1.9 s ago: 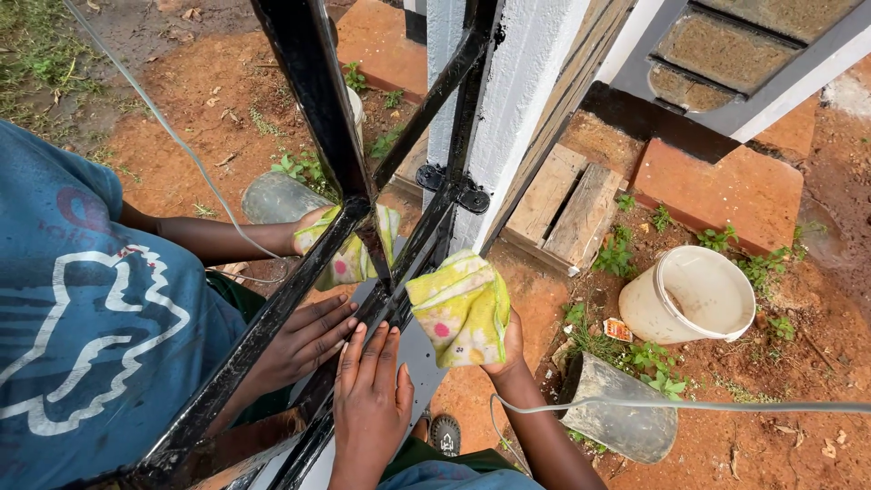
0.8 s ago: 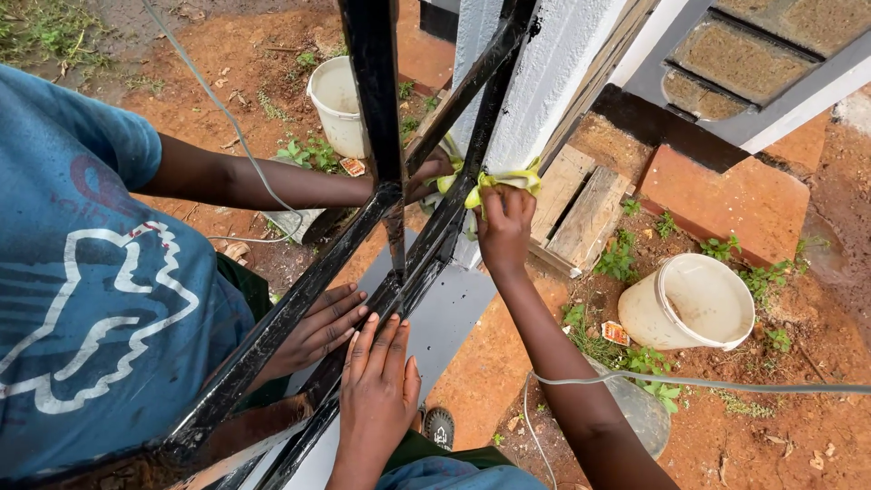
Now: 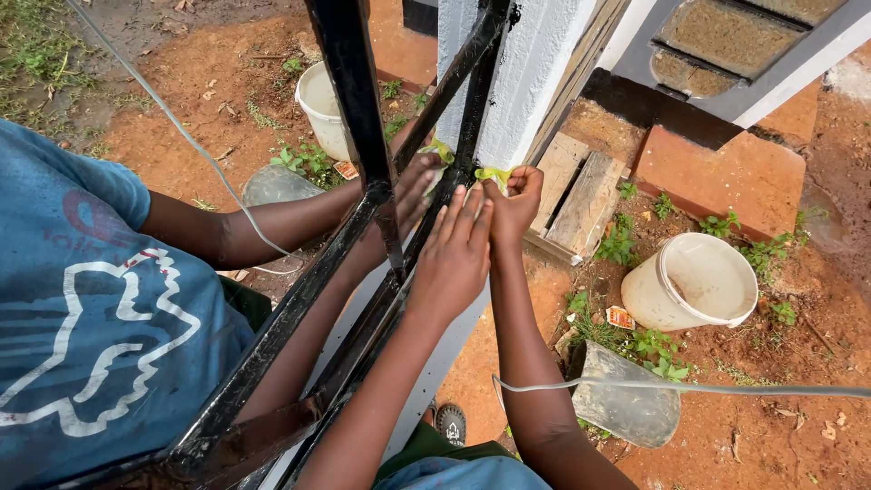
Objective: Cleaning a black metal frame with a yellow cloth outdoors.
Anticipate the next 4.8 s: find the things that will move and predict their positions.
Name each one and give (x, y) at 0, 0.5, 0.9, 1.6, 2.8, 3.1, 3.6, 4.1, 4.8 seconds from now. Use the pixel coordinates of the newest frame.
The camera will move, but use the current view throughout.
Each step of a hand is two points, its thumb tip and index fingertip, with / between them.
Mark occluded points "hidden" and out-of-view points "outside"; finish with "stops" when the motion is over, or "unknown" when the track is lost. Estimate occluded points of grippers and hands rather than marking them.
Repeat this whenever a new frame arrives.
yellow cloth: (493, 178) (495, 185) (507, 196) (487, 170) (485, 171) (486, 176) (494, 182) (506, 176) (501, 168)
left hand: (488, 248)/(490, 207) (469, 238)/(470, 201) (470, 236)/(473, 205) (471, 246)/(461, 232) (474, 238)/(469, 219) (479, 234)/(475, 213) (477, 228)/(473, 215) (481, 233)/(477, 221) (487, 242)/(487, 233)
right hand: (486, 180)/(512, 176) (491, 180)/(514, 175) (516, 190)/(534, 189) (479, 184)/(478, 169) (474, 198)/(476, 175) (475, 192)/(493, 169) (499, 203)/(490, 180) (511, 182)/(510, 166) (512, 171)/(512, 150)

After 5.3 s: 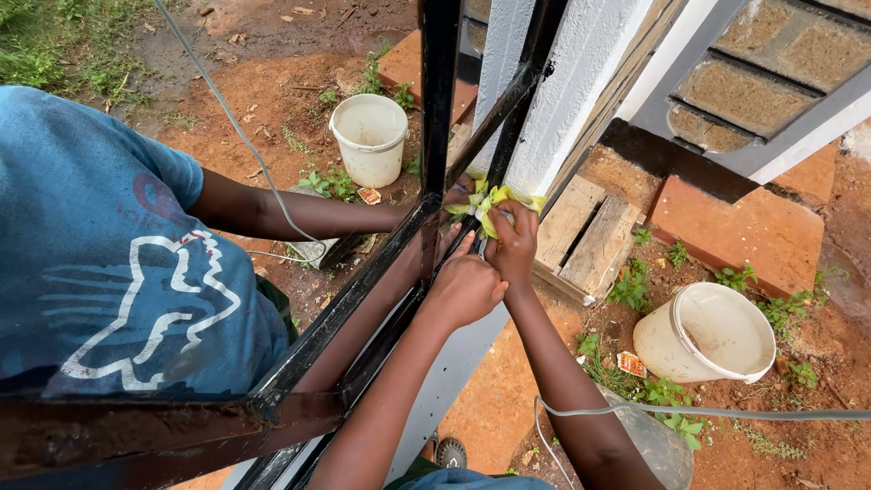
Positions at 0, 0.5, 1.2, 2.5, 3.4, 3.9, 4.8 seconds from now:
yellow cloth: (499, 203) (494, 211) (481, 224) (441, 275) (520, 145) (542, 82) (450, 187)
left hand: (502, 286)/(479, 294) (503, 280)/(482, 290) (497, 296)/(476, 300) (534, 346)/(518, 346) (487, 313)/(486, 273) (477, 313)/(467, 277) (478, 303)/(476, 269)
right hand: (501, 234)/(490, 210) (502, 229)/(490, 209) (479, 237)/(475, 212) (440, 270)/(442, 260) (511, 175)/(514, 146) (559, 60)/(574, 25) (424, 202)/(433, 190)

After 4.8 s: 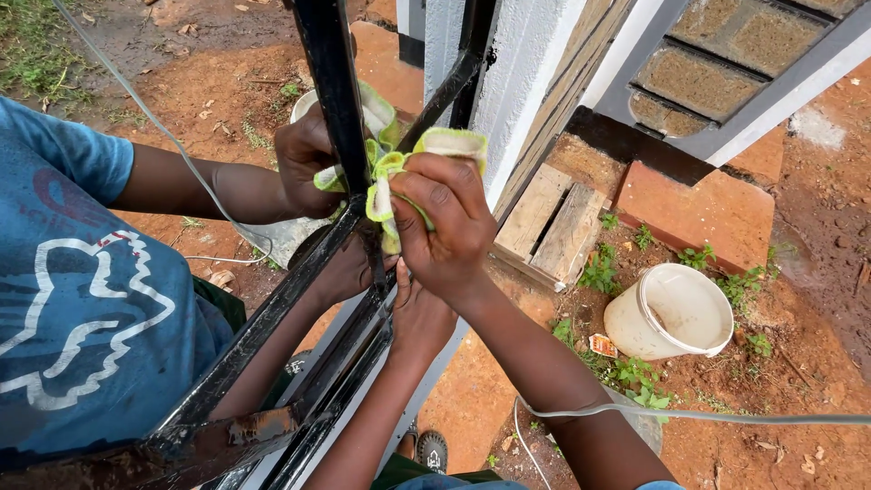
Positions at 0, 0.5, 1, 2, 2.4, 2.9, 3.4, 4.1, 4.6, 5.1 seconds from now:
yellow cloth: (415, 170) (466, 139) (460, 188) (431, 254) (382, 324) (365, 353) (390, 327) (389, 357) (447, 260) (435, 282)
left hand: (455, 291)/(452, 257) (453, 297)/(444, 269) (451, 293)/(442, 269) (446, 341)/(439, 316) (433, 362)/(422, 328) (415, 457)/(405, 432) (371, 409)/(368, 369) (363, 441)/(373, 402) (363, 444)/(365, 408) (353, 438)/(353, 407)
right hand: (389, 187)/(398, 174) (455, 141)/(468, 141) (450, 198)/(456, 195) (426, 259)/(431, 257) (383, 340)/(387, 329) (359, 381)/(353, 371) (374, 353)/(367, 347) (369, 371)/(373, 363) (451, 241)/(459, 236) (439, 266)/(444, 267)

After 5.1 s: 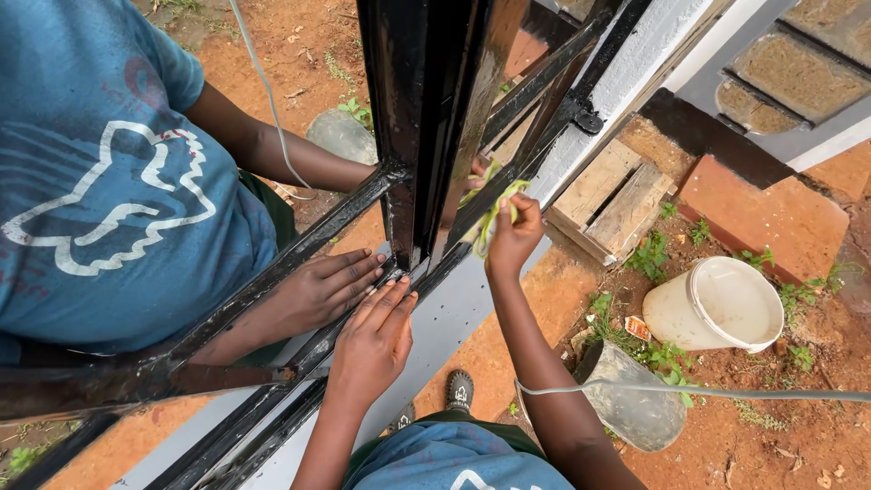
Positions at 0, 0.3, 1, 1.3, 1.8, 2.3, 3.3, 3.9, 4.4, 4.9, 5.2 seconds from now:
yellow cloth: (495, 215) (451, 262) (462, 228) (463, 210) (441, 270) (408, 288) (366, 308) (416, 268) (397, 288) (324, 327) (340, 326)
left hand: (409, 320)/(413, 295) (409, 315)/(413, 291) (409, 320)/(412, 292) (408, 322)/(410, 295) (412, 334)/(411, 303) (365, 417)/(379, 391) outside/(203, 461) (282, 393)/(287, 379) (290, 403)/(298, 389) (302, 412)/(307, 400) (304, 430)/(309, 402)
right hand: (502, 200)/(507, 202) (446, 262)/(451, 264) (446, 242)/(456, 247) (447, 228)/(456, 226) (426, 284)/(427, 282) (409, 286)/(416, 277) (350, 325)/(340, 318) (414, 273)/(410, 264) (396, 290)/(390, 284) (309, 330)/(322, 316) (329, 334)/(330, 330)

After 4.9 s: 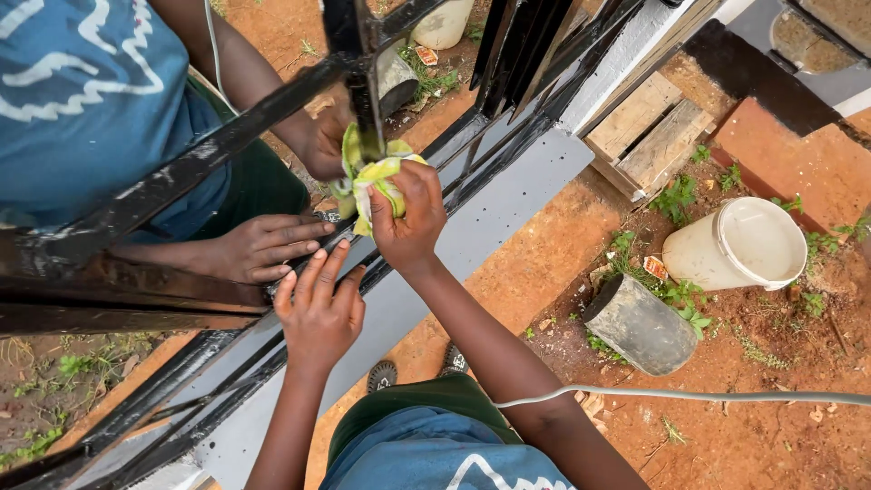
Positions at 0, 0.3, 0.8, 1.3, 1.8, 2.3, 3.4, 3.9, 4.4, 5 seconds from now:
yellow cloth: (381, 185) (390, 200) (297, 248) (294, 260) (374, 197) (294, 264) (381, 227) (337, 228) (289, 251) (294, 260)
left hand: (348, 280)/(353, 271) (350, 295)/(355, 271) (251, 352)/(269, 332) (234, 333)/(251, 312) (233, 338)/(257, 320) (238, 332)/(258, 315) (239, 339)/(257, 324) (235, 337)/(254, 326) (238, 346)/(261, 332) (242, 343)/(263, 329)
right hand: (367, 188)/(381, 173) (378, 207)/(380, 202) (284, 269)/(273, 258) (276, 280)/(273, 271) (367, 187)/(377, 185) (284, 276)/(289, 245) (403, 223)/(415, 191) (358, 231)/(373, 201) (256, 283)/(261, 261) (269, 295)/(254, 267)

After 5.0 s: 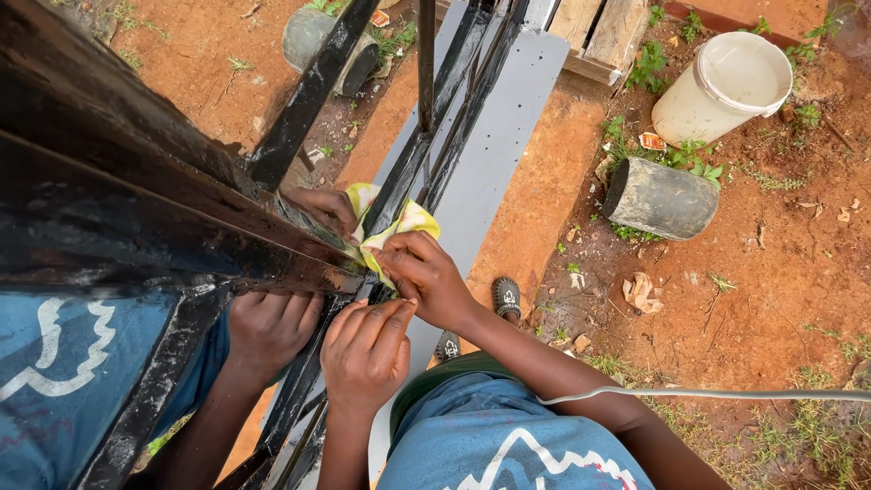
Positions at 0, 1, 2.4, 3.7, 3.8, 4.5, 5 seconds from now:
yellow cloth: (400, 234) (417, 204) (393, 266) (407, 264) (416, 220) (397, 274) (379, 267)
left hand: (394, 318)/(408, 298) (395, 319)/(409, 299) (433, 363)/(439, 338) (358, 361)/(354, 341) (354, 358)/(356, 337) (385, 359)/(384, 339) (360, 430)/(362, 416)
right hand: (389, 275)/(372, 253) (402, 239)/(386, 220) (388, 311)/(373, 294) (405, 264)/(386, 261) (417, 226)/(400, 220) (397, 264)/(399, 251) (381, 247)/(395, 244)

